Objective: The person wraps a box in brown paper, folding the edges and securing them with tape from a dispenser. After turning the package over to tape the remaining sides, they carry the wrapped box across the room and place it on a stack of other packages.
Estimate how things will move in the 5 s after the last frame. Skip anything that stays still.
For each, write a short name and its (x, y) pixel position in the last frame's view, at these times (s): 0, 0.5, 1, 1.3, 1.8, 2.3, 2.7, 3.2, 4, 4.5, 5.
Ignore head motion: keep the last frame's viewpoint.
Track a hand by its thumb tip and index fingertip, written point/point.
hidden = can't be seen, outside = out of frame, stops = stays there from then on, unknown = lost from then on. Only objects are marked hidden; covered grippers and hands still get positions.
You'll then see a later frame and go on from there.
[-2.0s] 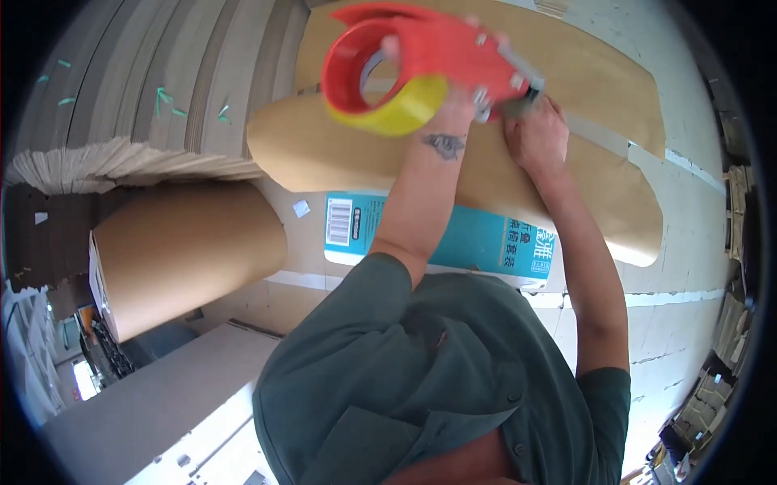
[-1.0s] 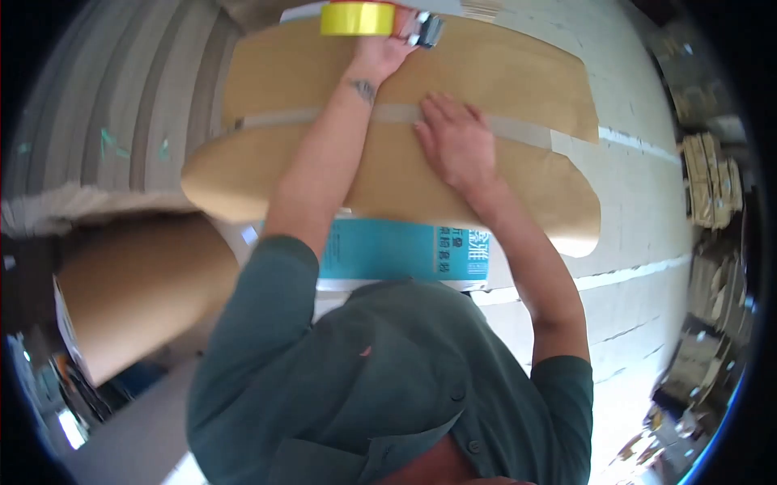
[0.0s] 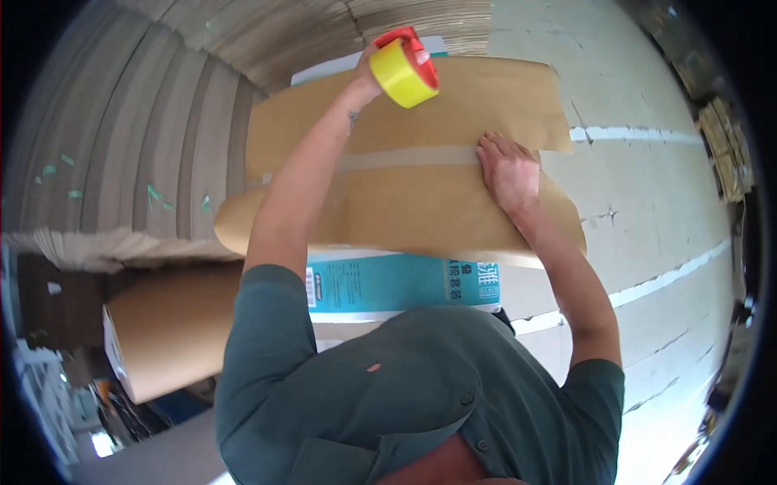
red tape dispenser with yellow tape roll: (404, 68) (418, 60) (445, 136) (456, 194) (450, 269) (445, 289) (441, 196) (371, 299) (368, 285) stops
left hand: (427, 56)/(418, 50) (436, 52)/(430, 49) (452, 123)/(460, 105) (458, 181)/(466, 155) (460, 256)/(472, 227) (454, 269)/(465, 238) (460, 220)/(459, 208) (358, 296)/(352, 290) (453, 262)/(430, 239) (502, 191)/(470, 169) (455, 135)/(404, 135)
right hand: (483, 149)/(486, 140) (488, 152)/(488, 143) (485, 151)/(484, 142) (484, 151)/(484, 143) (486, 149)/(486, 141) (440, 179)/(444, 145) (443, 179)/(447, 146) (435, 242)/(424, 207) (509, 236)/(497, 203) (554, 114)/(539, 93) (473, 76)/(453, 61)

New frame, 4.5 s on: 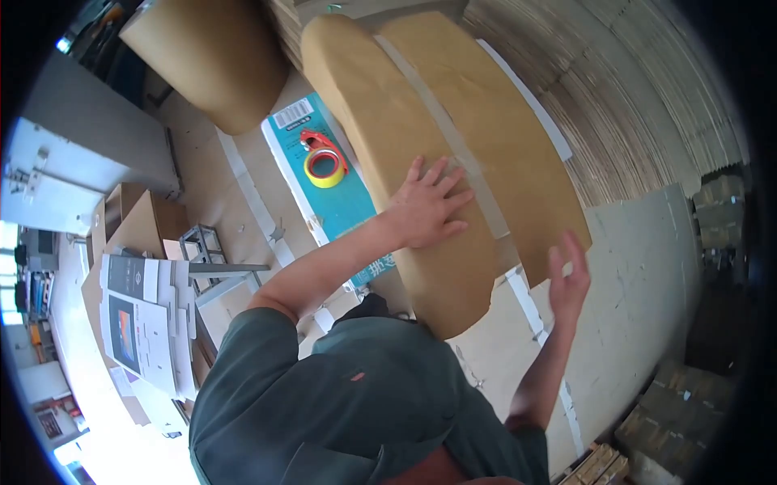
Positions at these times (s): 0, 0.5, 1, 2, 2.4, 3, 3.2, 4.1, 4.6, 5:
box wrapped in brown paper: (443, 152) (443, 152) (440, 163) (443, 163) (461, 158) (473, 158) (477, 164) (484, 195) (451, 165) (446, 167)
left hand: (462, 227)/(468, 192) (491, 172)/(471, 129) (479, 115)/(445, 85) (394, 202)/(404, 189) (431, 219)/(433, 208) (443, 227)/(421, 215) (443, 234)/(422, 215) (520, 245)/(483, 218) (555, 220)/(574, 185) (558, 212)/(571, 186)
right hand: (553, 251)/(564, 232) (550, 179)/(555, 161) (548, 182)/(555, 160) (563, 155)/(535, 159) (571, 135)/(546, 142) (570, 143)/(549, 155) (575, 143)/(554, 153) (588, 207)/(577, 198) (574, 215)/(574, 216) (554, 224)/(550, 225)

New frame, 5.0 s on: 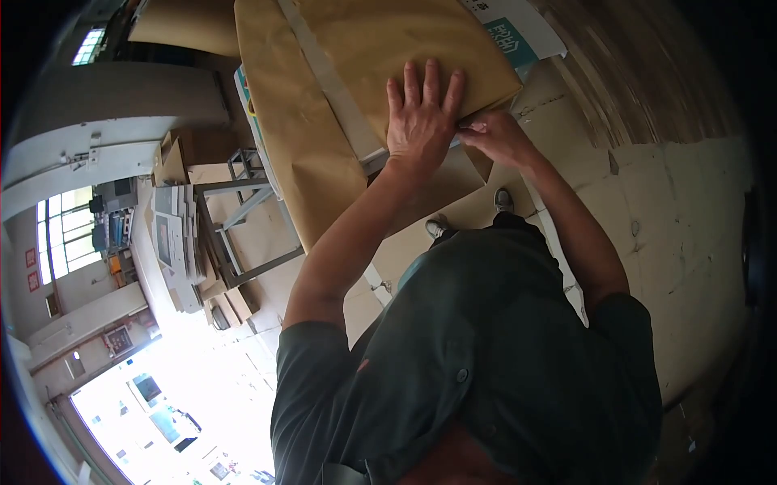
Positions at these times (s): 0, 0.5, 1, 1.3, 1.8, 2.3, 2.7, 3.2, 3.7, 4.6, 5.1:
red tape dispenser with yellow tape roll: (258, 101) (258, 101) (258, 101) (258, 101) (258, 101) (258, 101) (258, 101) (258, 101) (263, 103) (181, 162) (351, 30)
box wrapped in brown paper: (358, 79) (363, 99) (365, 101) (367, 97) (368, 86) (374, 92) (362, 89) (359, 86) (394, 78) (357, 70) (396, 80)
left hand: (456, 113)/(459, 72) (485, 180)/(483, 147) (468, 185)/(480, 181) (438, 139)/(460, 135) (435, 135)/(454, 133) (436, 136)/(455, 132) (432, 139)/(451, 132) (341, 286)/(348, 288) (254, 100)/(255, 84) (185, 153)/(191, 134) (379, 55)/(362, 22)
right hand: (462, 131)/(471, 134) (466, 119)/(464, 116) (464, 119)/(463, 117) (462, 123)/(459, 119) (483, 145)/(478, 139) (485, 174)/(481, 171) (475, 124)/(471, 132) (476, 119)/(471, 126) (485, 127)/(501, 108) (480, 111)/(472, 121) (480, 105)/(469, 122)

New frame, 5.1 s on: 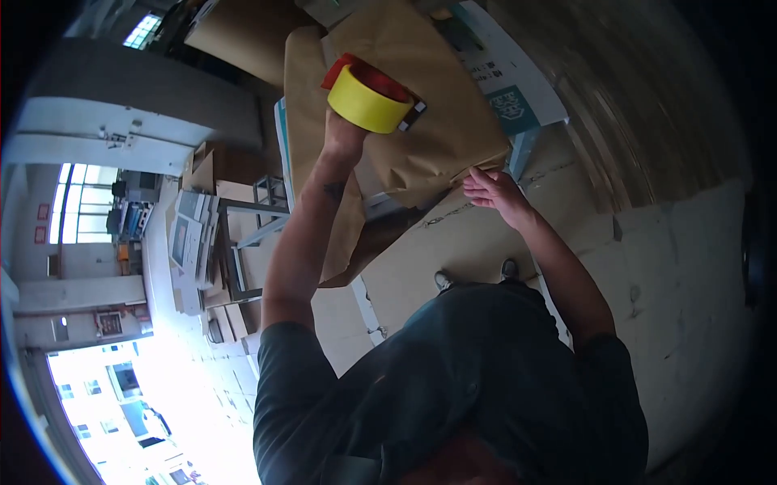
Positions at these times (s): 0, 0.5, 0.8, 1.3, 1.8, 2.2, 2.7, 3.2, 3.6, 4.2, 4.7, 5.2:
red tape dispenser with yellow tape roll: (370, 96) (443, 163) (456, 192) (486, 289) (486, 243) (483, 236) (484, 245) (488, 263) (484, 234) (466, 242) (421, 310) (409, 320)
box wrapped in brown paper: (407, 139) (369, 114) (374, 150) (389, 165) (392, 166) (391, 161) (396, 167) (402, 175) (407, 179) (403, 163) stops
left hand: (391, 118)/(381, 89) (444, 152)/(443, 118) (447, 167)/(450, 137) (479, 280)/(486, 254) (477, 234)/(482, 213) (473, 227)/(481, 206) (474, 234)/(480, 218) (479, 256)/(487, 235) (478, 233)/(480, 208) (462, 235)/(458, 225) (415, 308)/(411, 304) (401, 322)/(405, 323)
right hand: (473, 168)/(465, 182) (474, 167)/(468, 180) (475, 166)/(472, 173) (477, 165)/(473, 178) (475, 169)/(473, 179) (480, 177)/(481, 181) (457, 195)/(463, 192) (458, 194)/(464, 194) (471, 196)/(471, 196) (477, 194)/(474, 191) (470, 194)/(466, 203) (483, 189)/(475, 184)

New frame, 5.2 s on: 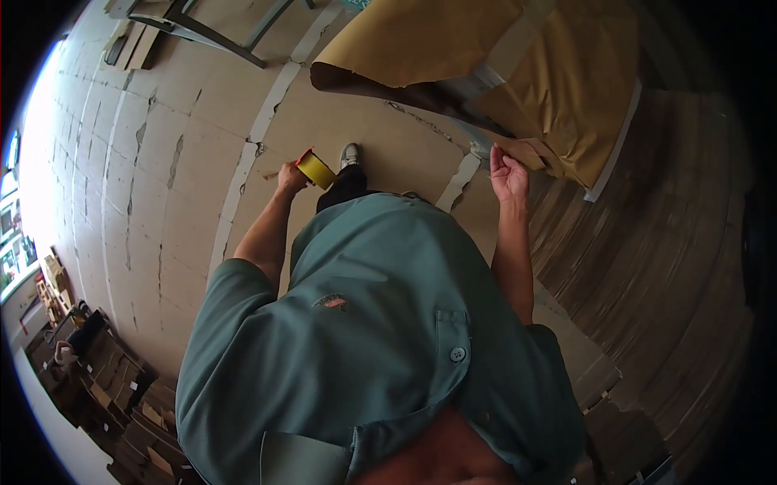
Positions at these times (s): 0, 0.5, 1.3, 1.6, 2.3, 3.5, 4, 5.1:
red tape dispenser with yellow tape roll: (314, 169) (296, 143) outside outside stops
box wrapped in brown paper: (510, 67) (510, 67) (510, 67) (510, 67) (514, 32) (505, 16) (498, 19) (516, 56)
left hand: (307, 165)/(309, 169) (287, 135)/(287, 138) outside outside (431, 103)/(439, 96) (452, 66)/(455, 64) (432, 113)/(439, 102) (388, 40)/(406, 40)
right hand: (506, 154)/(504, 144) (509, 157)/(514, 131) (526, 175)/(533, 163) (449, 125)/(459, 94) (451, 31)/outside (388, 43)/(389, 44) (419, 66)/(404, 52) (453, 67)/(472, 13)

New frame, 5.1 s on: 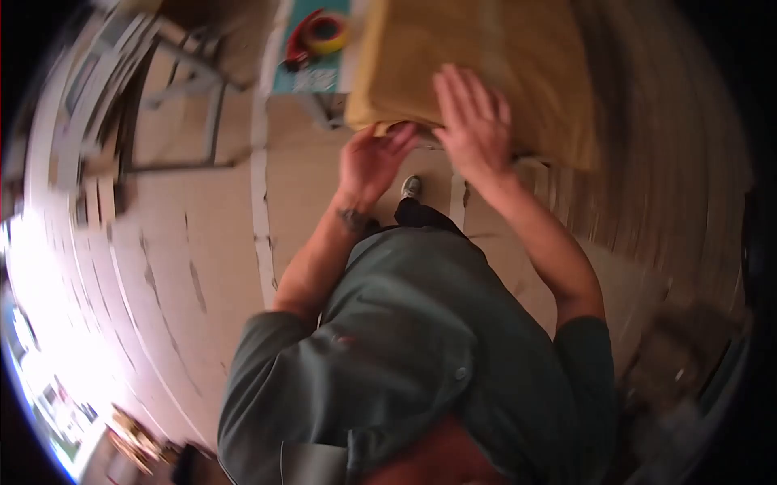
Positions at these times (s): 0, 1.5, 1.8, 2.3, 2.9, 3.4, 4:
red tape dispenser with yellow tape roll: (318, 35) (318, 35) (318, 35) (318, 35) (318, 35) (317, 28) (408, 84)
box wrapped in brown paper: (474, 73) (475, 76) (472, 65) (462, 53) (469, 44) stops
left hand: (369, 127)/(386, 121) (487, 179)/(491, 155) (464, 171)/(469, 152) (429, 143)/(429, 143) (294, 61)/(299, 61) (307, 26)/(294, 21) (450, 83)/(469, 39)
right hand: (441, 130)/(442, 77) (427, 121)/(435, 67) (426, 122)/(432, 67) (434, 124)/(434, 63) (444, 127)/(447, 62) (445, 125)/(452, 63) (462, 110)/(464, 68)

